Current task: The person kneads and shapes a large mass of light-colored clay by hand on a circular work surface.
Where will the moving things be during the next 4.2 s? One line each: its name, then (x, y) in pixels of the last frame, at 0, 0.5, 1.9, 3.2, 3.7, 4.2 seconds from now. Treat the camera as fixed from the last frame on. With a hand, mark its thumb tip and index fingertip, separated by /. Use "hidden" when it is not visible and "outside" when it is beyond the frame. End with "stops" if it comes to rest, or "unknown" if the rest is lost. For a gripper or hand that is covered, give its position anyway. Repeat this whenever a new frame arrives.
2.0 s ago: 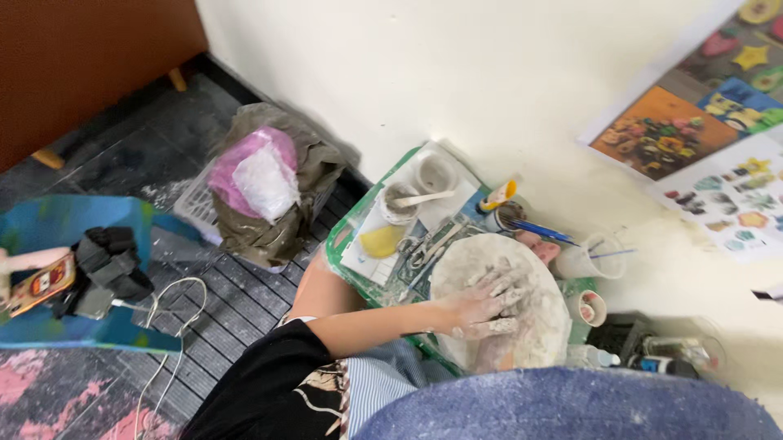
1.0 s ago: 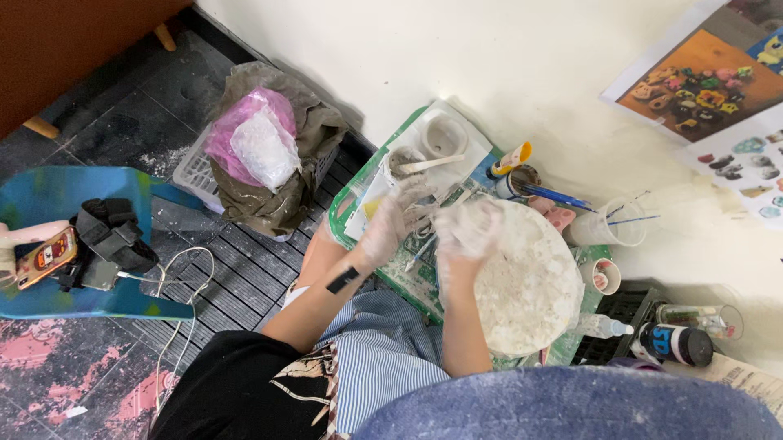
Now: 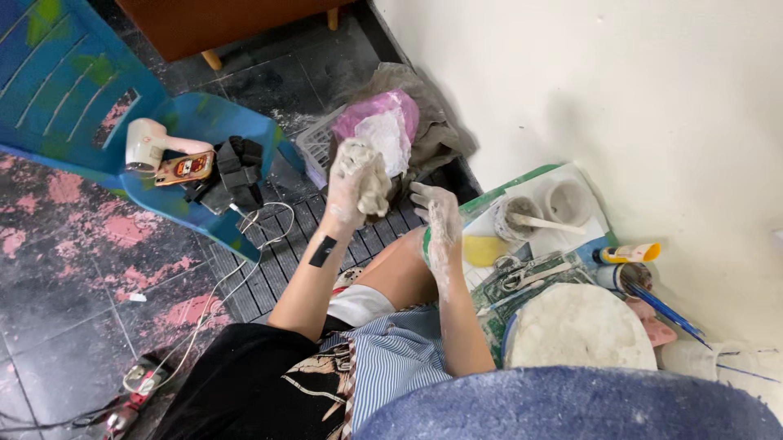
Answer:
lump of light grey clay: (366, 177) (555, 283) (616, 358) (545, 299) (552, 313) (544, 307)
left hand: (371, 159)/(367, 148) (519, 311)/(554, 263) (518, 356)/(543, 365) (507, 280)/(524, 251) (516, 285)/(519, 257) (522, 284)/(525, 263)
right hand: (435, 203)/(427, 190) (600, 287)/(580, 268) (607, 358)/(641, 354) (519, 305)/(561, 302) (533, 310)/(580, 314) (543, 287)/(579, 283)

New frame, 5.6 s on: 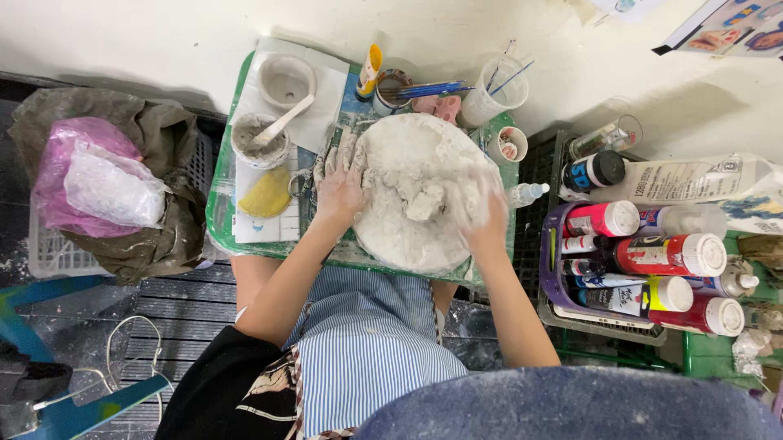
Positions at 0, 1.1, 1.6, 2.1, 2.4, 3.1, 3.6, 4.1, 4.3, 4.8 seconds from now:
lump of light grey clay: (422, 198) (422, 173) (400, 153) (400, 174) (407, 191) (402, 172) (406, 173) (419, 134) (465, 153) (457, 191)
left hand: (368, 191)/(355, 175) (365, 203)/(350, 180) (372, 213)/(353, 191) (386, 221)/(363, 174) (388, 213)/(367, 161) (376, 220)/(364, 161) (376, 217)/(372, 164) (378, 212)/(368, 164) (373, 212)/(368, 165) (364, 214)/(360, 182)
right hand: (450, 205)/(457, 179) (411, 165)/(450, 135) (430, 89)/(424, 91) (394, 152)/(421, 122) (412, 214)/(427, 181) (391, 187)/(420, 157) (394, 157)/(424, 127) (429, 96)/(421, 100) (522, 102)/(483, 107) (528, 142)/(504, 152)

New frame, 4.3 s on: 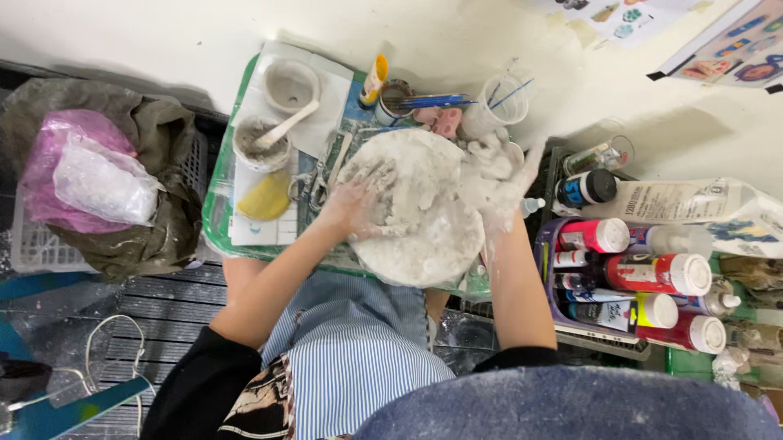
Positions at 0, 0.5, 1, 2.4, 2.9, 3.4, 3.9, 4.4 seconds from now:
lump of light grey clay: (477, 181) (465, 216) (421, 202) (401, 205) (450, 207) (449, 208) (456, 192) (467, 203)
left hand: (380, 234)/(376, 186) (372, 236)/(368, 204) (367, 247)/(359, 202) (359, 243)/(355, 182) (351, 233)/(341, 196) (386, 227)/(381, 190) (385, 246)/(379, 213) (378, 231)/(370, 205)
right hand: (534, 135)/(496, 137) (537, 172)/(514, 181) (479, 154)/(447, 159) (382, 213)/(396, 188) (477, 193)/(472, 184) (428, 219)/(451, 194) (441, 203)/(461, 182) (474, 191)/(476, 180)

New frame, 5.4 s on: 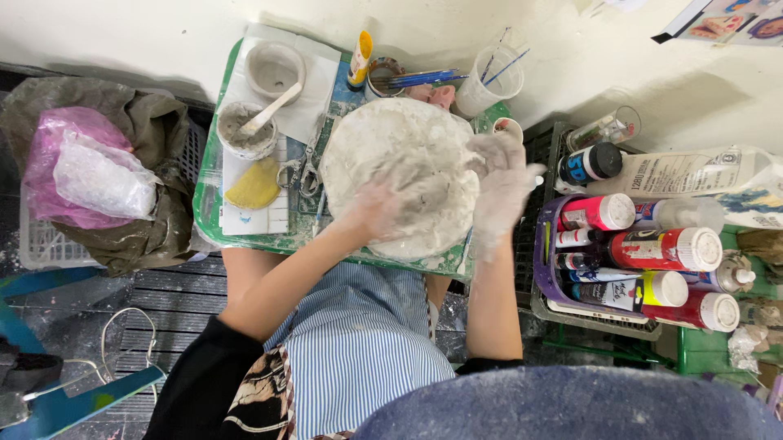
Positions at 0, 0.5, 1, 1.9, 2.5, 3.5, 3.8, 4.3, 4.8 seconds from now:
lump of light grey clay: (425, 192) (419, 184) (442, 182) (416, 183) (401, 185) (403, 185) (403, 185) (419, 200) (414, 214)
left hand: (411, 230)/(424, 187) (434, 210)/(430, 185) (434, 214)/(430, 167) (376, 234)/(374, 220) (370, 224)/(368, 203) (399, 215)/(400, 185) (369, 226)/(366, 187) (381, 247)/(382, 214) (388, 251)/(392, 209)
right hand: (529, 155)/(496, 129) (557, 175)/(517, 139) (492, 170)/(473, 151) (437, 151)/(426, 144) (407, 176)/(412, 164) (414, 183)/(419, 162) (426, 166)/(432, 150) (447, 168)/(447, 156) (416, 207)/(420, 191)

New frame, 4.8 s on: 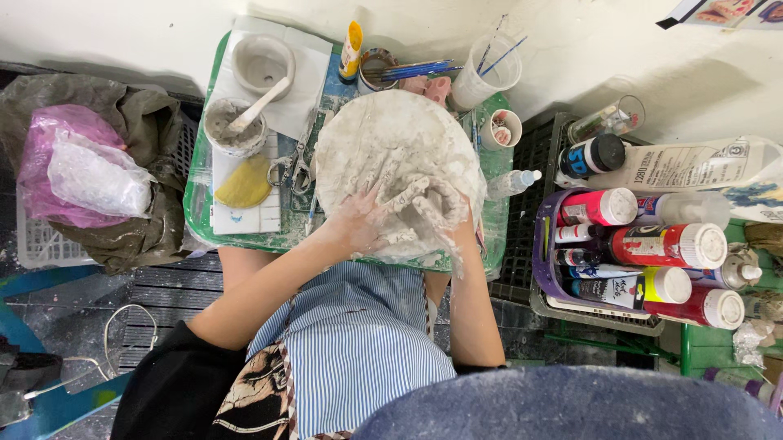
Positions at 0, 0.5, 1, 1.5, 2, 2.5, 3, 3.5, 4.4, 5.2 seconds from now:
lump of light grey clay: (414, 208) (411, 214) (407, 209) (408, 196) (412, 197) (409, 184) (406, 193) (421, 185) (404, 173) (404, 176)
left hand: (388, 246)/(392, 203) (394, 262)/(393, 209) (394, 257)/(404, 197) (394, 226)/(385, 190) (396, 190)/(404, 174) (387, 195)/(392, 165) (366, 225)/(374, 199) (439, 189)/(434, 173) (314, 87)/(374, 84) (380, 195)/(374, 149)
right hand: (415, 201)/(420, 185) (402, 220)/(405, 201) (418, 190)/(413, 177) (410, 226)/(427, 192) (418, 224)/(426, 192) (417, 195)/(434, 173) (471, 173)/(471, 152) (505, 168)/(492, 157) (427, 204)/(452, 177) (389, 182)/(410, 155)

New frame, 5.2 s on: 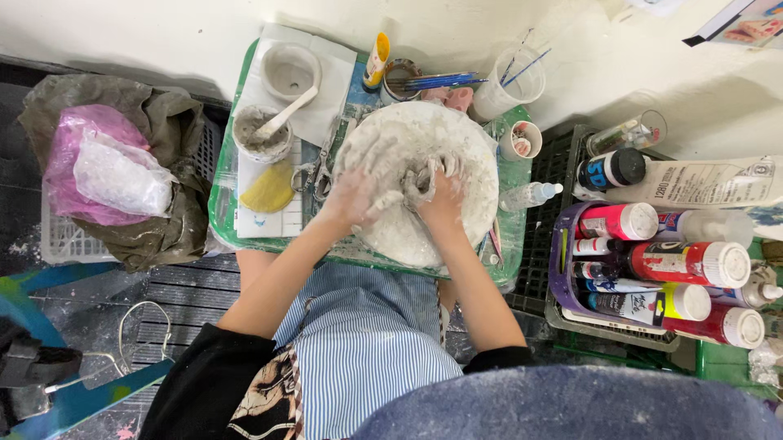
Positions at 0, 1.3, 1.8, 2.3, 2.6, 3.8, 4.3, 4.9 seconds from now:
lump of light grey clay: (423, 182) (464, 246) (443, 188) (443, 177) (432, 170) (418, 152) (442, 189) (442, 182)
left hand: (402, 199)/(398, 154) (390, 205)/(384, 174) (384, 218)/(379, 179) (382, 227)/(375, 184) (390, 227)/(380, 183) (412, 225)/(390, 191) (400, 234)/(383, 193) (408, 246)/(381, 199)
right hand: (409, 188)/(430, 161) (451, 235)/(463, 232) (462, 179)/(475, 166) (418, 195)/(444, 170) (413, 186)/(439, 151) (401, 133)/(410, 113) (444, 220)/(461, 178) (424, 194)/(447, 164)

